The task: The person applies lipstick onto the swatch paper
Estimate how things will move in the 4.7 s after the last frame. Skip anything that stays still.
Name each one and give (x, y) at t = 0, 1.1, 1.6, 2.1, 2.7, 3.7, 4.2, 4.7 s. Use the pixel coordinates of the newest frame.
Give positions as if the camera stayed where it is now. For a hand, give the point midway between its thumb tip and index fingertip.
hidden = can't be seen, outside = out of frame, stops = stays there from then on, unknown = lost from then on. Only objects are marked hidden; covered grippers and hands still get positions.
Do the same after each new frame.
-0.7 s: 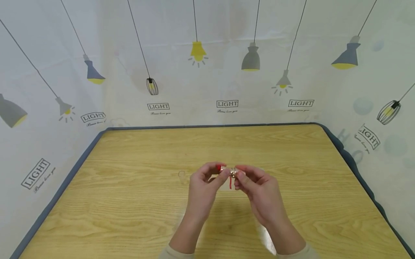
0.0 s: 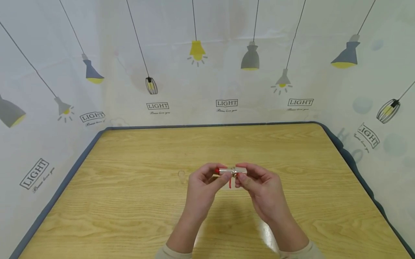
silver lipstick tube: (232, 171) (233, 172) (234, 172) (234, 173) (234, 173) (243, 167) stops
left hand: (229, 169) (229, 171) (230, 170) (228, 172) (228, 175) (196, 168) (184, 166) (185, 169)
right hand: (236, 168) (235, 168) (236, 169) (234, 170) (236, 170) (246, 165) stops

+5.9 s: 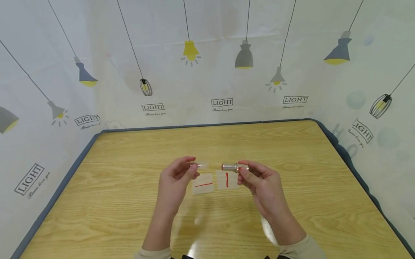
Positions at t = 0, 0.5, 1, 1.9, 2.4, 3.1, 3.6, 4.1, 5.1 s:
silver lipstick tube: (235, 168) (234, 169) (233, 174) (233, 179) (270, 164) (282, 169) (284, 171) stops
clear plastic lipstick cap: (200, 166) (212, 169) (224, 173) (227, 170) (271, 157) (284, 164) (287, 166) stops
left hand: (198, 161) (211, 167) (220, 170) (229, 162) (268, 153) (280, 160) (284, 163) (284, 163) (281, 164)
right hand: (238, 164) (238, 165) (237, 168) (232, 180) (263, 168) (275, 169) (276, 173) (277, 173) (282, 173)

